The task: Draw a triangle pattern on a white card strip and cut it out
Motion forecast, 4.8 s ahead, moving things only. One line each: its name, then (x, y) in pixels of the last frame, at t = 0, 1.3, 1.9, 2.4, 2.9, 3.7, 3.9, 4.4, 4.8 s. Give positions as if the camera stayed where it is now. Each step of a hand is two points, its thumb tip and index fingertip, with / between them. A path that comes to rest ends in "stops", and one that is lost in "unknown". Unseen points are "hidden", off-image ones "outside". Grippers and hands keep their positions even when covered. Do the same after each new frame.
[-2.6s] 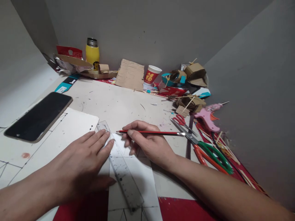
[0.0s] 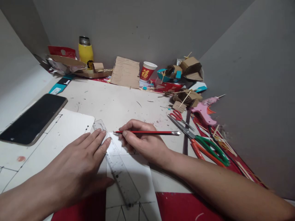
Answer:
red pencil: (147, 133) (138, 133) (137, 130) (140, 130) (144, 135) (149, 149) (151, 152) (153, 155) (153, 150)
right hand: (122, 134)/(120, 134) (117, 134)/(114, 137) (116, 133)/(114, 136) (119, 136)/(118, 139) (123, 141)/(122, 147) (124, 151)/(130, 159) (126, 153)/(133, 160) (127, 155)/(135, 162) (128, 153)/(133, 162)

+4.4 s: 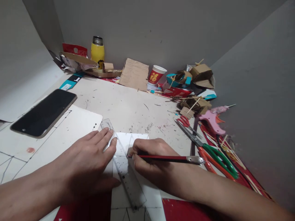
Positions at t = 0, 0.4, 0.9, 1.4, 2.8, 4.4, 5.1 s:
red pencil: (164, 158) (164, 154) hidden (186, 212) hidden hidden hidden
clear plastic ruler: (123, 165) (123, 165) (114, 165) (109, 163) outside stops
white card strip with triangle pattern: (139, 182) (139, 182) (139, 182) (134, 179) (116, 138) (113, 138) (110, 129)
large scissors with orange and green handles: (204, 148) (204, 148) (204, 148) (204, 148) (204, 148) (199, 143) (239, 173)
left hand: (113, 176)/(117, 143) (112, 177)/(116, 142) (110, 165)/(104, 146) (97, 149)/(97, 135) (117, 129)/(115, 125) (110, 120)/(111, 114) (91, 106)/(97, 105)
right hand: (135, 156)/(145, 164) (137, 154)/(142, 164) (156, 143)/(145, 141) (146, 160)/(145, 146) (151, 120)/(145, 115) (216, 162)/(211, 157) (219, 210)/(187, 180)

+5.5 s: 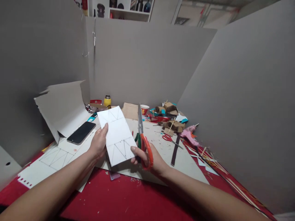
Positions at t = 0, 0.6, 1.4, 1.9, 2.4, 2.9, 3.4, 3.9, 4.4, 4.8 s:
white card strip with triangle pattern: (116, 133) (126, 124) (132, 113) (116, 110) (103, 97) (115, 95) (115, 103) (116, 105) (126, 104) (141, 123)
large scissors with orange and green handles: (142, 136) (156, 128) (161, 131) (153, 137) (148, 154) (152, 155) (148, 156) (148, 156) (167, 138) (208, 119)
left hand: (110, 123)/(115, 126) (128, 140)/(129, 140) (130, 140)/(132, 144) (126, 135)/(127, 146) (119, 126)/(123, 134) (131, 125)/(131, 137) (130, 130)/(130, 142) (131, 132)/(131, 144) (127, 131)/(127, 142) (127, 133)/(120, 138)
right hand: (130, 146)/(137, 148) (142, 135)/(145, 137) (142, 138)/(143, 141) (139, 145)/(146, 148) (145, 163)/(145, 163) (148, 165)/(145, 165) (143, 166)/(144, 168) (143, 167)/(144, 169) (164, 141)/(154, 144) (189, 119)/(182, 122)

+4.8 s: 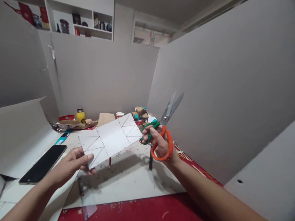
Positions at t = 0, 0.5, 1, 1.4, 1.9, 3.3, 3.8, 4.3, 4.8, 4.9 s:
white card strip with triangle pattern: (112, 138) (111, 144) (105, 140) (94, 138) (73, 126) (72, 126) (73, 127) (73, 127) stops
large scissors with orange and green handles: (163, 126) (148, 135) (143, 147) (138, 147) (136, 160) (116, 177) (116, 177) stops
left hand: (96, 155)/(91, 162) (89, 155)/(89, 158) (110, 159)/(113, 161) (107, 162)/(111, 167) (91, 148)/(90, 153) (94, 149)/(93, 155) (95, 150)/(93, 157) stops
right hand: (151, 127)/(148, 129) (136, 143)/(141, 144) (126, 151)/(129, 156) (118, 154)/(120, 162) (126, 164)/(125, 167) (111, 190)/(112, 188) (110, 191)/(111, 188) (111, 192)/(112, 191) (112, 191)/(115, 193) (112, 192)/(118, 194)

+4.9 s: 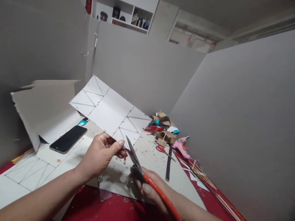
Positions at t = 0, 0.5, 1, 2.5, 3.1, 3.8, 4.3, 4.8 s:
white card strip with triangle pattern: (109, 112) (110, 112) (111, 113) (110, 115) (110, 115) (112, 117) (112, 118) (114, 120)
left hand: (127, 140)/(123, 146) (127, 141)/(122, 147) (128, 141)/(123, 147) (128, 142)/(125, 149) (127, 139)/(123, 147) (128, 139)/(124, 150) (127, 139)/(123, 151) (130, 143)/(126, 156)
right hand: (142, 185)/(140, 188) (141, 186)/(136, 189) (138, 184)/(135, 187) (139, 184)/(141, 192) (140, 184)/(144, 194) (140, 186)/(141, 196) (141, 184)/(144, 198) (140, 182)/(142, 196)

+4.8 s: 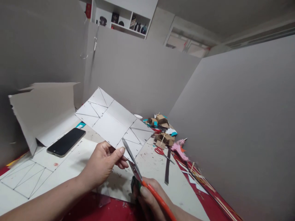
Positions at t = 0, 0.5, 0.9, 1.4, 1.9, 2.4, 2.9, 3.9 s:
white card strip with triangle pattern: (113, 123) (114, 123) (116, 124) (116, 125) (117, 125) (117, 125) (97, 109) (147, 136)
large scissors with orange and green handles: (140, 178) (140, 179) (141, 179) (142, 180) (141, 180) (142, 180) (145, 179) (183, 158)
left hand: (130, 146)/(126, 160) (124, 139)/(123, 153) (126, 141)/(125, 156) (127, 142)/(127, 156) (127, 143)/(127, 158) (128, 142)/(127, 157) (107, 123)/(105, 132) (136, 165)/(140, 157)
right hand: (140, 187)/(143, 200) (141, 190)/(142, 204) (143, 190)/(146, 206) (142, 188)/(150, 206) (143, 190)/(147, 206) (141, 189)/(148, 204) (148, 189)/(143, 198) (158, 159)/(151, 157)

